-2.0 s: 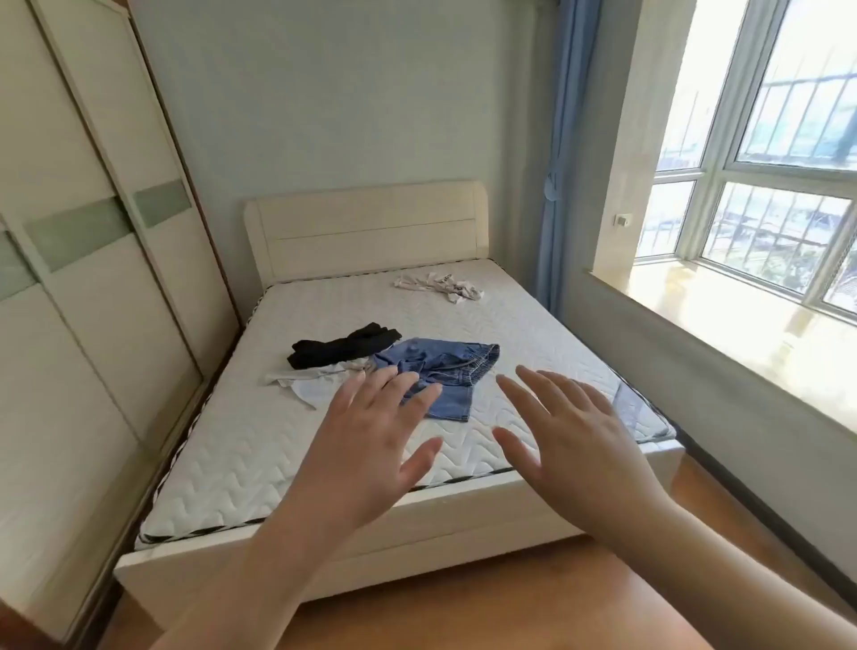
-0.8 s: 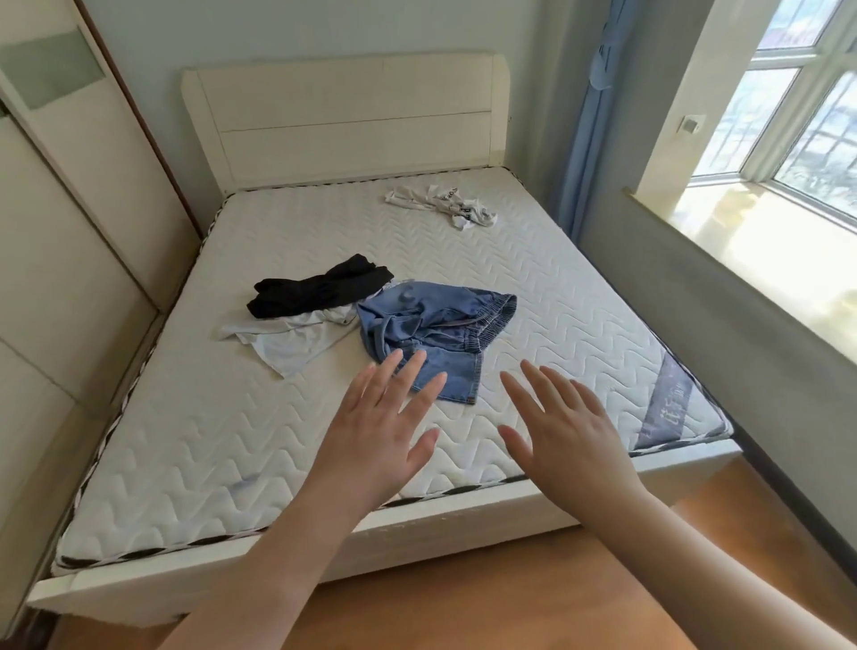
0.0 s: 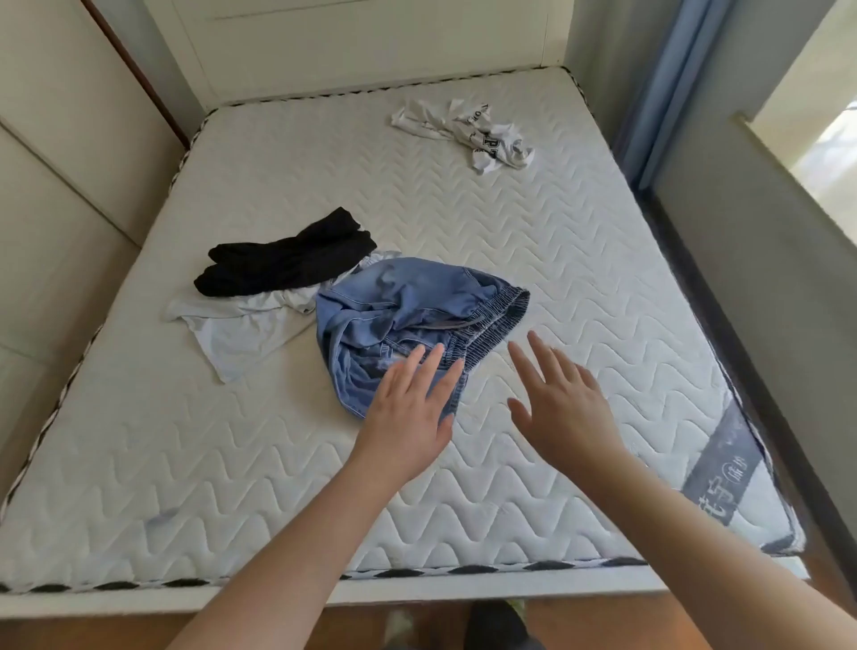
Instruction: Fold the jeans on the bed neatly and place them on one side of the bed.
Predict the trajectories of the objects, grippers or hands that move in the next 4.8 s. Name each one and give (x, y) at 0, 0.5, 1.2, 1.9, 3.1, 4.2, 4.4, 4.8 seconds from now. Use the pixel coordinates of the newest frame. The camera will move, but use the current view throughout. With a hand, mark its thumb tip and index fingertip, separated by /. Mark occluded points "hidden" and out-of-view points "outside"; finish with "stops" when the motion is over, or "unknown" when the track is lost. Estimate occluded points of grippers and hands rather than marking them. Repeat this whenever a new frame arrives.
blue jeans: (408, 322) (408, 322) (408, 322) (412, 345) (408, 423) (353, 406) (339, 356) (297, 179)
left hand: (447, 415)/(449, 363) (457, 361)/(461, 328) (470, 372)/(462, 339) (436, 390)/(453, 386) (365, 499)/(358, 489) (270, 338)/(264, 325) (213, 232)/(211, 210) outside
right hand: (513, 408)/(518, 351) (498, 336)/(500, 300) (519, 313)/(503, 287) (527, 370)/(519, 354) (506, 476)/(503, 477) (487, 340)/(498, 339) (491, 234)/(509, 224) outside

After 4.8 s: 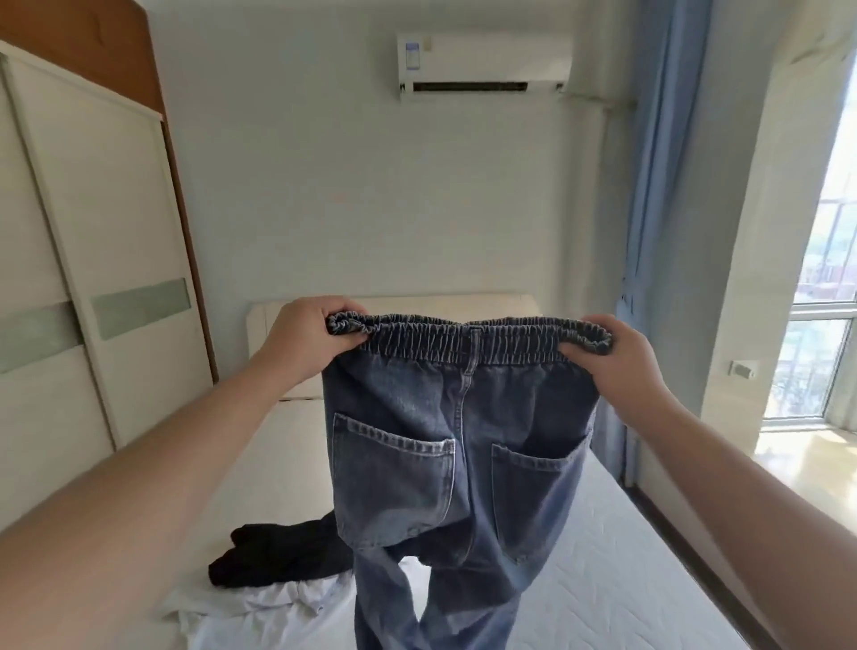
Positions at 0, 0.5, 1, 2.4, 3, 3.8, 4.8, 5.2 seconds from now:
blue jeans: (455, 482) (480, 411) (497, 430) (487, 496) (512, 540) outside (630, 562) (647, 612)
left hand: (365, 338)/(370, 318) (361, 259)/(363, 242) (474, 290)/(469, 259) (443, 355)/(442, 350) (484, 467)/(497, 342) (487, 530)/(486, 510) (509, 483)/(504, 466) (512, 588)/(501, 563)
right hand: (560, 347)/(570, 329) (587, 265)/(596, 241) (504, 302)/(490, 277) (512, 398)/(527, 383) (503, 429)/(514, 406) (588, 558)/(573, 585) (733, 470)/(728, 483) (697, 495)/(705, 500)

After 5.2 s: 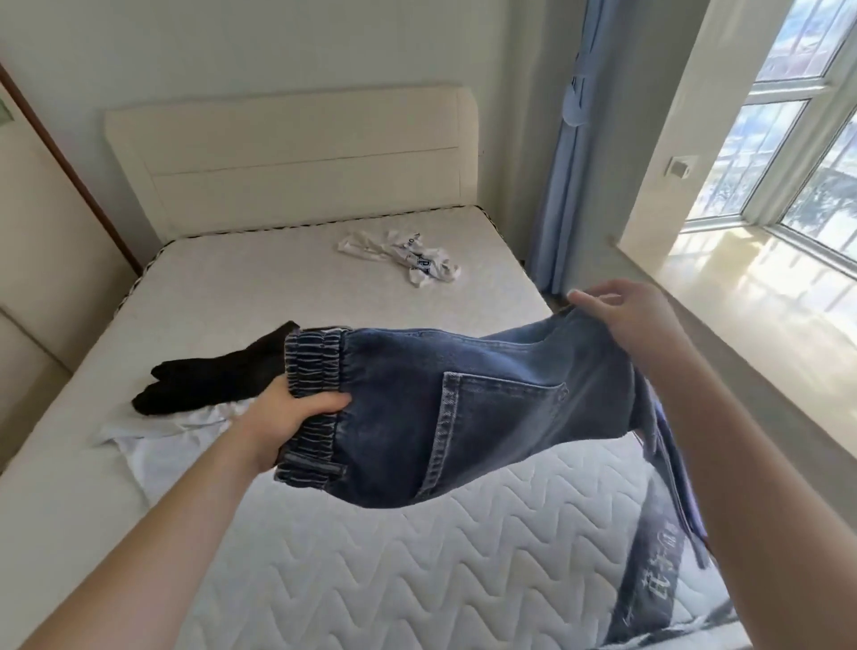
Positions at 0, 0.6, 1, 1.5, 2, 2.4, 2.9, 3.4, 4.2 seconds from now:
blue jeans: (509, 402) (456, 535) (373, 585) (246, 593) (271, 605) (271, 605) (271, 605) (278, 609) (297, 574)
left hand: (354, 403)/(349, 381) (264, 644)/(260, 635) outside outside (88, 633)/(98, 605) (234, 608)/(249, 582) (363, 614)/(379, 580) (367, 588)/(389, 564) (375, 515)/(384, 511)
right hand: (565, 295)/(575, 299) (440, 475)/(438, 472) (326, 516)/(326, 515) (198, 526)/(196, 510) (227, 554)/(237, 537) (361, 579)/(365, 560) (444, 631)/(451, 576) (467, 599)/(464, 589) (466, 513)/(462, 505)

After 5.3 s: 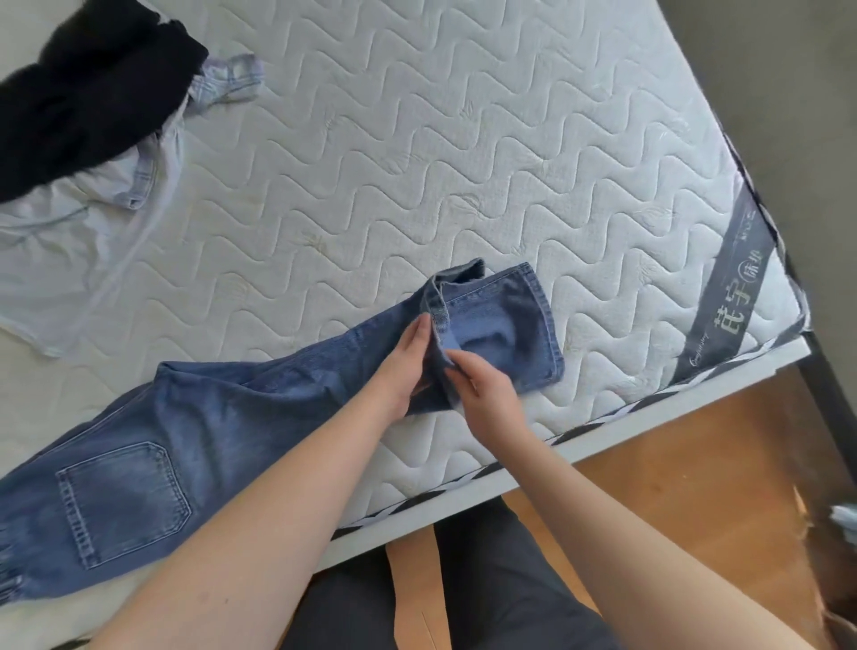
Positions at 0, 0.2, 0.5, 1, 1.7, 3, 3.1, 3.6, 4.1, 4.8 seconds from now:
blue jeans: (274, 415) (261, 422) (233, 427) (125, 490) (237, 429) (417, 380) (430, 369) (464, 352) (452, 367) (366, 400)
left hand: (428, 313)/(437, 322) (413, 345)/(413, 325) (326, 372)/(341, 349) (13, 483)/(1, 466) (212, 480)/(226, 448) (494, 287)/(495, 284) (510, 278)/(514, 276) (561, 254)/(568, 249) (536, 272)/(534, 249) (359, 361)/(354, 345)
right hand: (451, 367)/(439, 355) (420, 398)/(410, 380) (405, 406)/(415, 371) (216, 486)/(209, 468) (336, 440)/(335, 415) (608, 365)/(607, 358) (625, 356)/(623, 349) (611, 340)/(621, 336) (580, 354)/(582, 371) (413, 420)/(425, 435)

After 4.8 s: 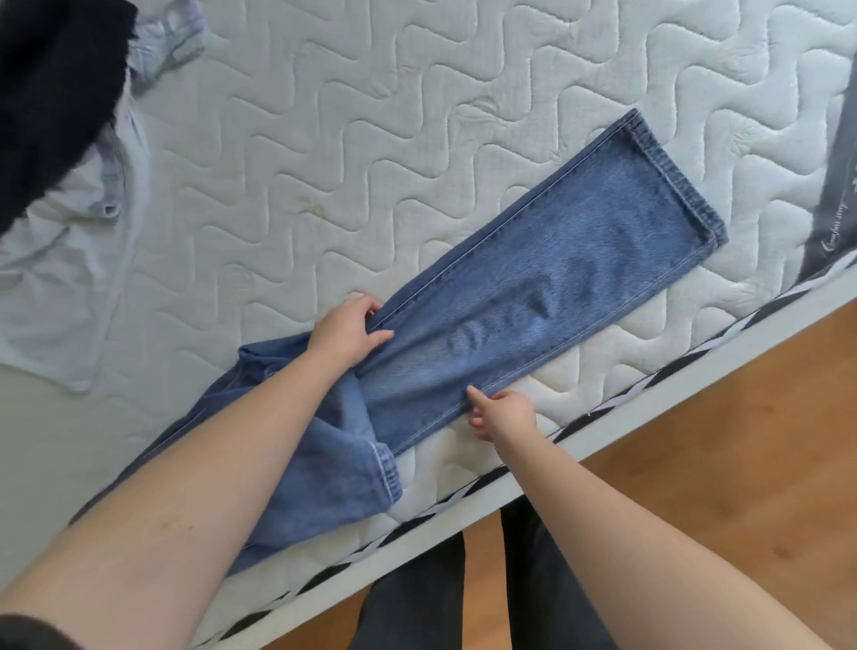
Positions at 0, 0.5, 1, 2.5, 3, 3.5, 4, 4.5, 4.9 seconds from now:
blue jeans: (408, 375) (394, 377) (429, 358) (415, 355) (366, 385) (301, 453) (207, 589) (396, 430) (552, 313)
left hand: (391, 333)/(381, 316) (368, 298)/(364, 298) (443, 274)/(440, 260) (357, 288)/(364, 271) (271, 429)/(244, 399) (205, 508)/(195, 508) (237, 487)/(254, 467) (507, 240)/(505, 246) (657, 118)/(652, 124)
right hand: (467, 388)/(484, 402) (480, 398)/(488, 426) (558, 330)/(566, 333) (462, 327)/(455, 311) (323, 472)/(326, 415) (341, 493)/(362, 500) (355, 550)/(330, 554) (609, 360)/(629, 369) (752, 237)/(751, 233)

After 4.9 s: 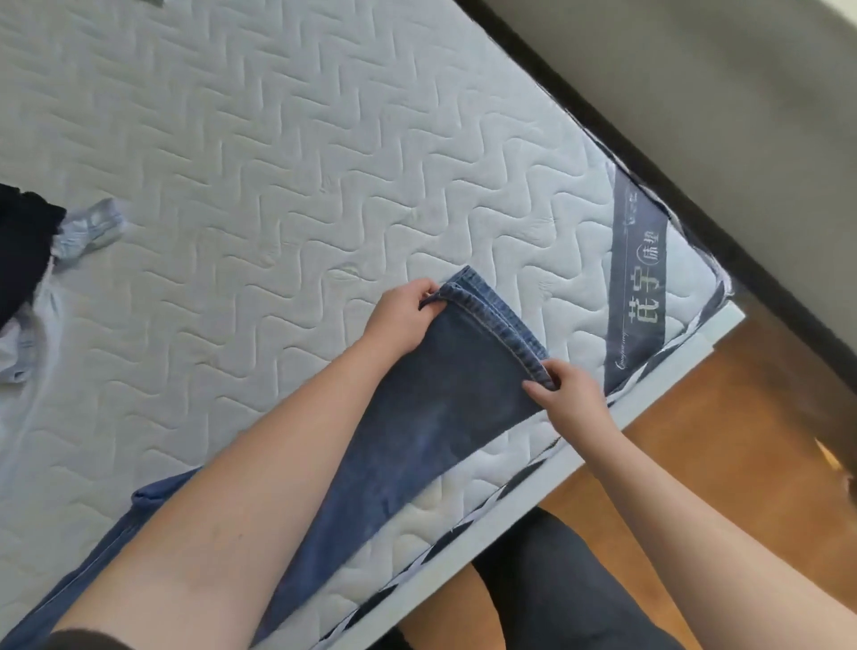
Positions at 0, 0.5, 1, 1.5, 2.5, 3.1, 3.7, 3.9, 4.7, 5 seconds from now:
blue jeans: (368, 462) (414, 413) (425, 408) (382, 436) (247, 531) (237, 523) (232, 533) (241, 536) (233, 541) (233, 541)
left hand: (442, 301)/(442, 303) (464, 284)/(455, 288) (475, 281)/(470, 267) (419, 304)/(430, 295) (183, 504)/(175, 493) (168, 473)/(156, 462) (152, 520)/(142, 500) (188, 550)/(179, 526) (210, 529)/(182, 501) (203, 534)/(172, 503)
right hand: (526, 382)/(527, 378) (526, 355)/(541, 353) (540, 353)/(553, 359) (515, 360)/(521, 343) (242, 505)/(237, 473) (226, 465)/(242, 450) (231, 458)/(238, 445) (239, 483)/(219, 456) (259, 453)/(242, 411) (218, 510)/(191, 476)

